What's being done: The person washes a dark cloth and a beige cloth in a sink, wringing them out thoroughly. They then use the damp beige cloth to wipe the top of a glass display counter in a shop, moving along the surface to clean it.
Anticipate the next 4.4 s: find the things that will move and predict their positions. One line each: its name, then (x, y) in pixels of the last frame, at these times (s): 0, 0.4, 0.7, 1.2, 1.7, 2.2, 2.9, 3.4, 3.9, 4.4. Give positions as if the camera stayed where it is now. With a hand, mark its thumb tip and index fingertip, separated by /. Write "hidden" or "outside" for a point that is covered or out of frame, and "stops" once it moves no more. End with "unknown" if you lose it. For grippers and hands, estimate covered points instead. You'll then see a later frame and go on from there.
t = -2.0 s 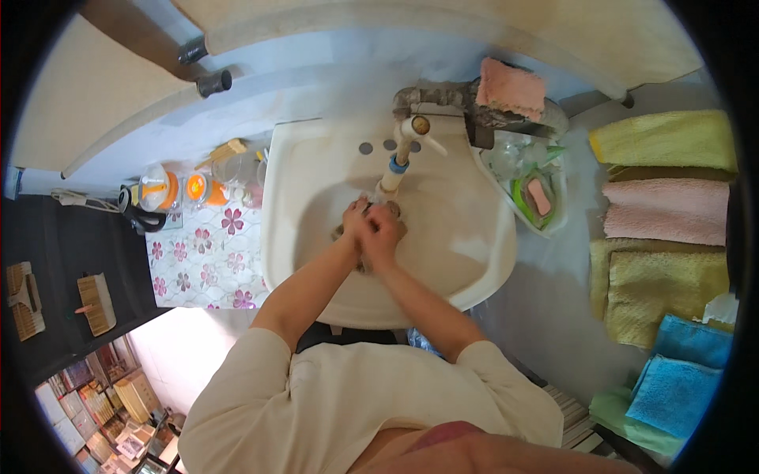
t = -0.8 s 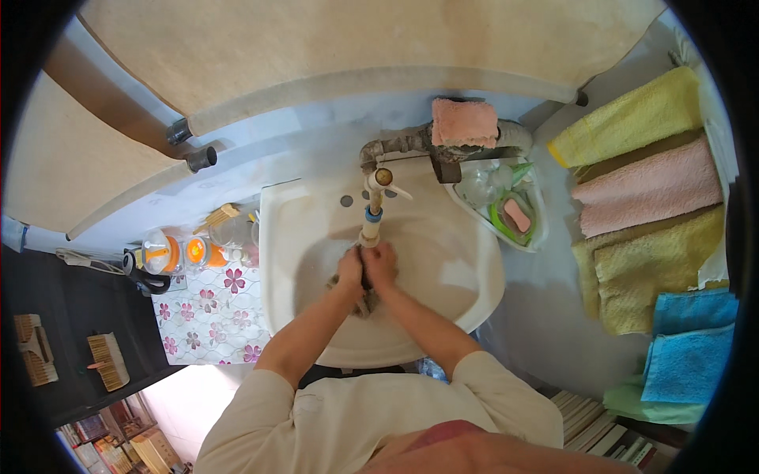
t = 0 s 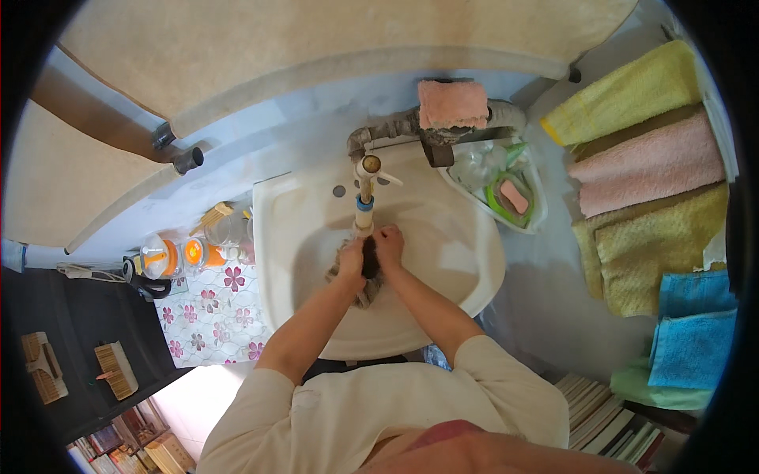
dark brown cloth: (370, 257) (366, 257) (352, 247) (359, 260) (357, 249) (357, 255) (370, 245) (362, 252) (374, 267) (385, 271)
white faucet lever handle: (388, 178) (388, 178) (388, 178) (388, 178) (388, 178) (388, 178) (388, 178) (368, 184) stops
left hand: (353, 236)/(363, 235) (354, 235)/(360, 238) (346, 245)/(335, 220) (351, 233)/(359, 233) (351, 234)/(361, 232) (344, 235)/(355, 231) (348, 230)/(367, 233) (345, 232)/(364, 234) (369, 247)/(359, 237) (411, 298)/(401, 297)
right hand: (367, 233)/(372, 239) (369, 233)/(366, 235) (370, 248)/(365, 243) (342, 258)/(352, 254) (358, 236)/(360, 237) (344, 254)/(353, 246) (383, 205)/(372, 212) (384, 221)/(387, 188) (373, 247)/(366, 240) (363, 257)/(351, 238)

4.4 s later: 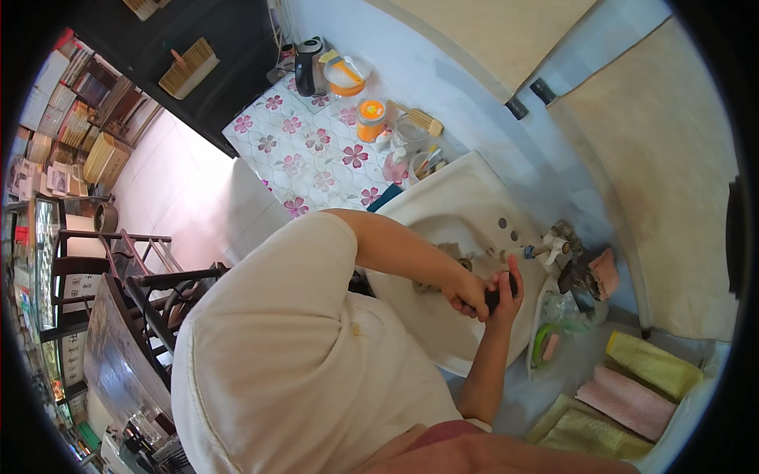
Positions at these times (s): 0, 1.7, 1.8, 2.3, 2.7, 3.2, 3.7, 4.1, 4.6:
dark brown cloth: (497, 295) (504, 289) (496, 305) (508, 329) (526, 317) (534, 302) (549, 301) (556, 297) (554, 304)
left hand: (484, 323)/(477, 316) (529, 306)/(533, 295) (526, 307)/(532, 297) (505, 300)/(494, 304) (551, 255)/(537, 249) (599, 229)/(606, 233) (601, 230)/(608, 232) (595, 232)/(605, 228) (604, 232)/(607, 224)
right hand: (505, 275)/(508, 259) (488, 303)/(494, 298) (513, 316)/(518, 308) (577, 356)/(587, 352) (570, 369)/(579, 369) (560, 385)/(564, 384) (561, 381)/(563, 378) (560, 383)/(562, 383) (567, 391)/(567, 392)

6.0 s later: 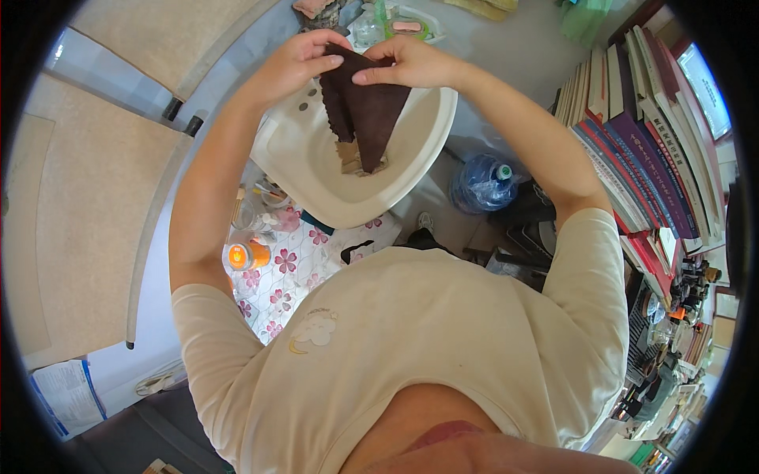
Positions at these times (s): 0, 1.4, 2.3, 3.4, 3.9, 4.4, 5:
dark brown cloth: (364, 107) (389, 135) (587, 409) hidden hidden hidden hidden
beige striped cloth: (356, 160) (356, 160) (356, 160) (357, 154) (342, 121) (333, 123) (348, 135)
left hand: (342, 60)/(350, 50) (371, 120)/(397, 114) (352, 103)/(347, 101) (338, 66)/(337, 53) (344, 128)/(335, 130) (336, 102)/(328, 101) (334, 114)/(328, 108)
right hand: (360, 82)/(358, 66) (393, 132)/(396, 125) (597, 405)/(589, 412) (377, 165)/(375, 139) (340, 107)/(338, 111) (352, 111)/(344, 123) (353, 140)/(356, 149)

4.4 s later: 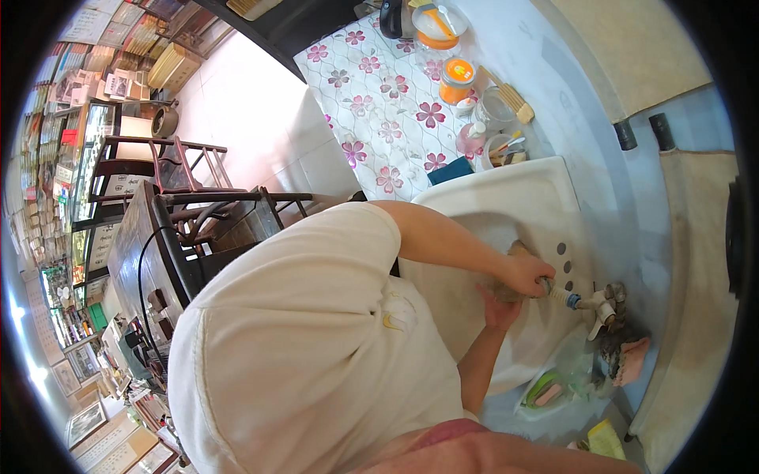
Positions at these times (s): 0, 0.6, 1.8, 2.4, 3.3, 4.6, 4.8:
beige striped cloth: (522, 273) (503, 272) (517, 269) (507, 275) (514, 285) (510, 275) (512, 284)
left hand: (538, 293)/(546, 283) (528, 281)/(539, 281) (518, 241)/(514, 251) (516, 266)/(511, 267) (519, 260)/(511, 267) (511, 250)/(507, 264) (528, 257)/(527, 267)
right hand: (521, 293)/(519, 273) (499, 267)/(491, 260) (523, 286)/(532, 288) (521, 274)/(521, 274) (507, 293)/(525, 284) (537, 288)/(533, 279) (541, 310)/(546, 304)

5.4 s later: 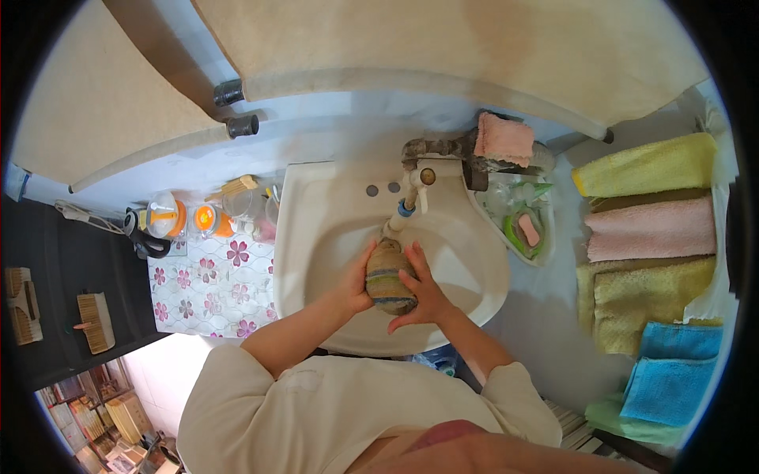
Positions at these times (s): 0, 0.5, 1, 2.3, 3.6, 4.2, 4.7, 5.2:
beige striped cloth: (389, 277) (388, 261) (400, 283) (402, 282) (146, 347) (107, 392) (133, 439) (130, 461)
left hand: (375, 241)/(401, 246) (394, 259)/(385, 248) (415, 329)/(419, 323) (381, 290)/(387, 257) (139, 308)/(153, 308) (105, 391)/(100, 384) (124, 436)/(129, 433) outside
right hand: (393, 331)/(398, 273) (411, 250)/(402, 250) (376, 258)/(382, 276) (445, 274)/(428, 267) (82, 312)/(89, 307) (120, 395)/(112, 391) (124, 437)/(128, 440) (117, 439)/(118, 440)

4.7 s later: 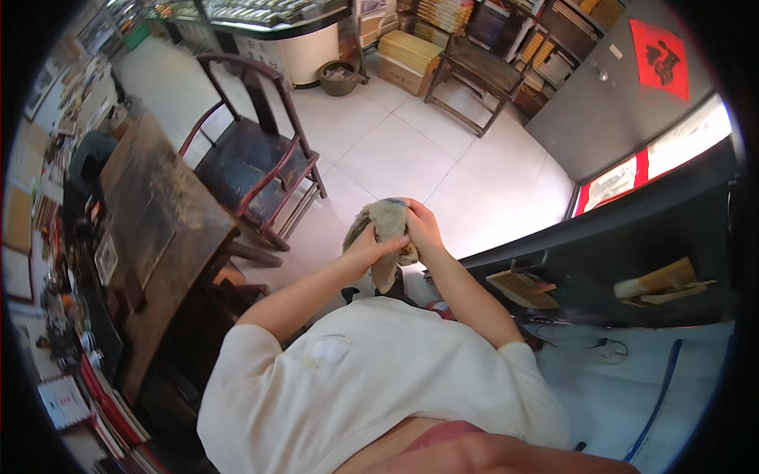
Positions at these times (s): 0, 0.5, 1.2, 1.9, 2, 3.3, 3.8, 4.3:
beige striped cloth: (385, 235) (367, 94) (336, 2) outside outside outside outside outside
left hand: (403, 237)/(399, 224) (344, 79)/(349, 67) (307, 5)/(330, 15) outside outside (216, 10)/(217, 9) (215, 5)/(217, 3) (193, 21)/(195, 21)
right hand: (402, 205)/(392, 204) (409, 106)/(406, 100) outside outside outside outside outside outside

